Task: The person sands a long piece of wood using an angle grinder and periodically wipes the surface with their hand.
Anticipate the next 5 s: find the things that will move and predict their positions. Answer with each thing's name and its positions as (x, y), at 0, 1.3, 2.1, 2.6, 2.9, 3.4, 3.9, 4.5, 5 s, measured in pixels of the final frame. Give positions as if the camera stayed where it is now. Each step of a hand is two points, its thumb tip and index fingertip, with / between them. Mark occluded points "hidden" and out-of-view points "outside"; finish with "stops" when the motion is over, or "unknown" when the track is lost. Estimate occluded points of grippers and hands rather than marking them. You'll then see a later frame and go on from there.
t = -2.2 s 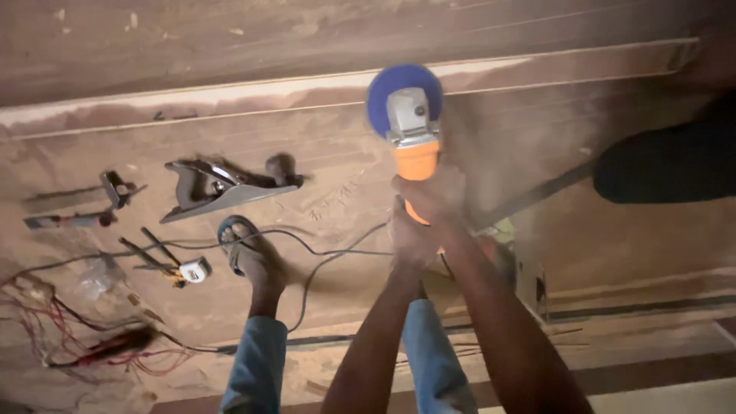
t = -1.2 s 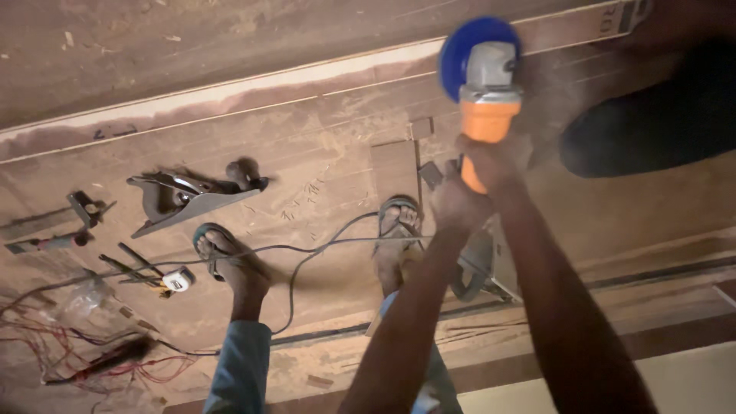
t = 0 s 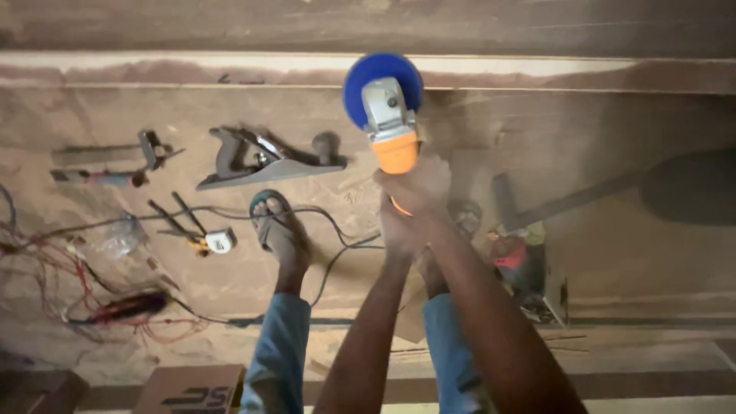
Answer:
orange angle grinder with blue disc: (392, 135) (476, 135) (542, 143) (385, 122) (314, 128) (316, 134) (298, 143) (343, 145) (240, 136)
left hand: (421, 200)/(402, 181) (491, 207)/(465, 190) (542, 231)/(509, 209) (430, 193)/(396, 167) (368, 190)/(344, 165) (350, 195)/(330, 176) (344, 198)/(328, 181) (386, 205)/(363, 188) (298, 187)/(285, 175)
right hand: (380, 173)/(403, 162) (445, 172)/(471, 160) (510, 171)/(525, 166) (370, 160)/(401, 136) (306, 168)/(334, 145) (309, 179)/(332, 165) (297, 174)/(319, 164) (321, 179)/(342, 160) (235, 175)/(261, 148)

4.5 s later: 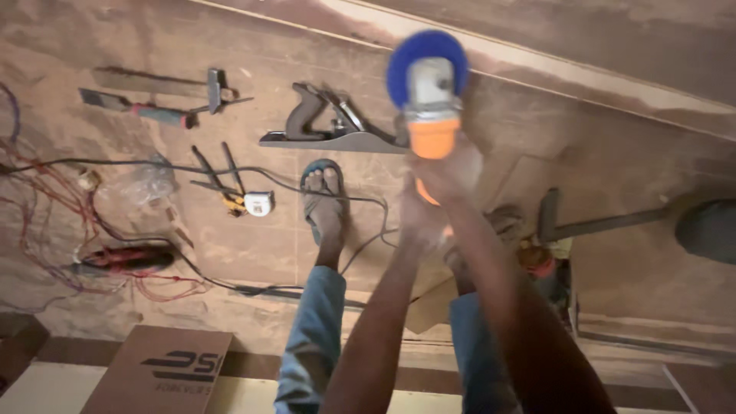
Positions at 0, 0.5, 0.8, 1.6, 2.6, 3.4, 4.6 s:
orange angle grinder with blue disc: (432, 121) (340, 85) (432, 102) (411, 107) (479, 117) (348, 77) (541, 124)
left hand: (455, 191)/(431, 169) (384, 153)/(366, 137) (455, 184)/(427, 158) (456, 183)/(433, 157) (505, 195)/(480, 169) (399, 145)/(375, 124) (554, 204)/(526, 175)
right hand: (409, 150)/(432, 135) (327, 125)/(358, 102) (405, 134)/(426, 129) (393, 146)/(418, 126) (456, 149)/(486, 141) (342, 126)/(368, 106) (518, 156)/(541, 150)

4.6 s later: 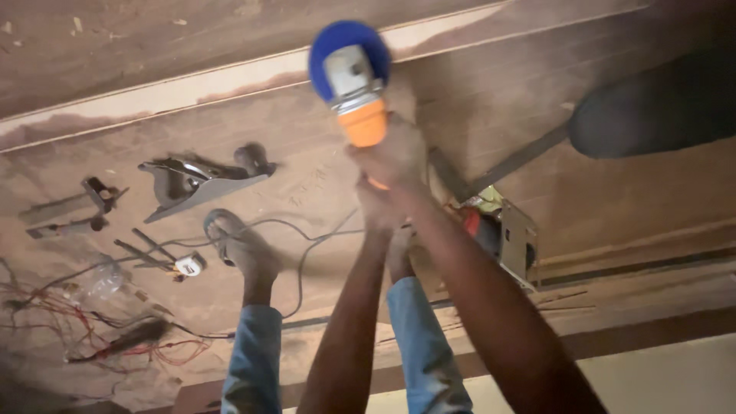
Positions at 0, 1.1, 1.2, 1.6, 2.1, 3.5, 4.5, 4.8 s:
orange angle grinder with blue disc: (359, 107) (507, 88) (464, 89) (552, 77) (510, 80) (486, 101) (485, 91) (348, 124)
left hand: (410, 174)/(385, 155) (514, 168)/(478, 149) (494, 166)/(457, 149) (552, 166)/(510, 140) (520, 166)/(474, 143) (488, 185)/(462, 160) (474, 175)/(449, 155) (401, 175)/(380, 156)
right hand: (349, 147)/(375, 129) (475, 119)/(497, 103) (440, 127)/(458, 109) (516, 109)/(531, 102) (480, 115)/(492, 105) (462, 136)/(477, 130) (453, 136)/(472, 128) (360, 144)/(382, 131)

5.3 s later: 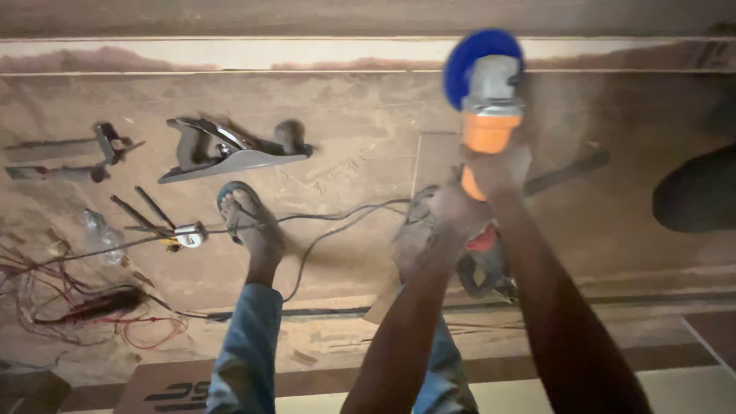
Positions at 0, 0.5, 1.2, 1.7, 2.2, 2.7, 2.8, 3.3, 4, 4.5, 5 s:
orange angle grinder with blue disc: (490, 115) (371, 115) (235, 129) (260, 124) (172, 133) (346, 125) (362, 127) (453, 125) (424, 126) (539, 125) (587, 122)
left hand: (489, 181)/(466, 161) (396, 175)/(381, 158) (309, 178)/(288, 165) (308, 184)/(290, 172) (258, 186)/(248, 173) (378, 199)/(352, 181) (394, 202)/(365, 184) (464, 203)/(427, 180) (460, 193)/(431, 170) (539, 211)/(500, 181) (565, 209)/(526, 175)
right hand: (462, 142)/(508, 119) (358, 151)/(383, 130) (235, 167)/(261, 141) (233, 157)/(252, 130) (167, 172)/(190, 147) (327, 160)/(355, 145) (343, 162)/(370, 147) (427, 151)/(447, 141) (405, 155)/(438, 140) (508, 149)/(526, 151) (554, 141)/(578, 136)

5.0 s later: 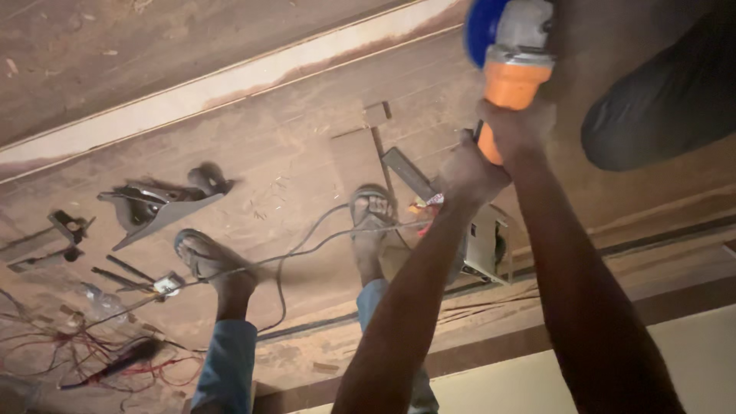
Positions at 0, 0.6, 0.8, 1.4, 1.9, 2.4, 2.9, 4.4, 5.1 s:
orange angle grinder with blue disc: (514, 69) (527, 63) (475, 67) (406, 93) (511, 56) (470, 65) (384, 92) (220, 259) (114, 340)
left hand: (517, 167)/(472, 141) (527, 158)/(485, 135) (500, 155)/(458, 137) (449, 170)/(414, 154) (516, 152)/(474, 129) (492, 154)/(454, 133) (434, 165)/(404, 158) (288, 340)/(251, 289) (213, 365)/(213, 335)
right hand: (483, 100)/(510, 86) (492, 102)/(511, 94) (447, 112)/(480, 103) (390, 130)/(413, 111) (476, 90)/(490, 77) (439, 101)/(457, 88) (372, 125)/(388, 107) (286, 226)/(285, 221) (189, 319)/(188, 307)

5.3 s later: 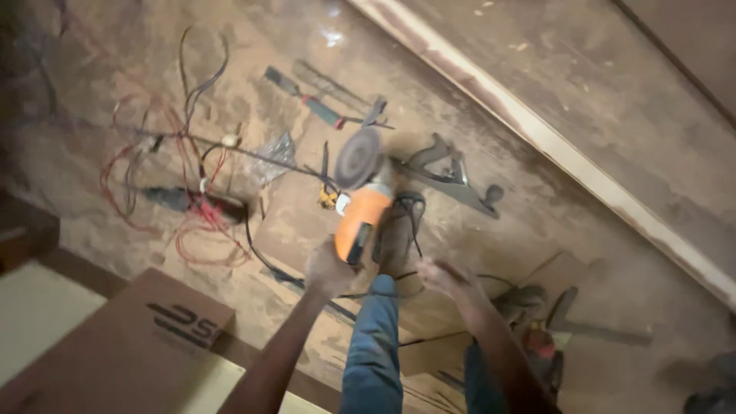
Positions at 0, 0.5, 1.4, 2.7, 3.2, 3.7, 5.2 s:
orange angle grinder with blue disc: (365, 201) (297, 219) (315, 211) stops
left hand: (363, 265)/(341, 247) (331, 257)/(312, 260) (333, 256)/(323, 263) (587, 197)/(631, 164) (592, 203)/(642, 167) (582, 196)/(628, 169) (441, 190)/(459, 156)
right hand: (438, 272)/(429, 264) (498, 354)/(496, 347) (481, 373)/(465, 367) (454, 331)/(461, 323) (461, 326)/(466, 318) (467, 327)/(473, 318) (445, 327)/(447, 321)

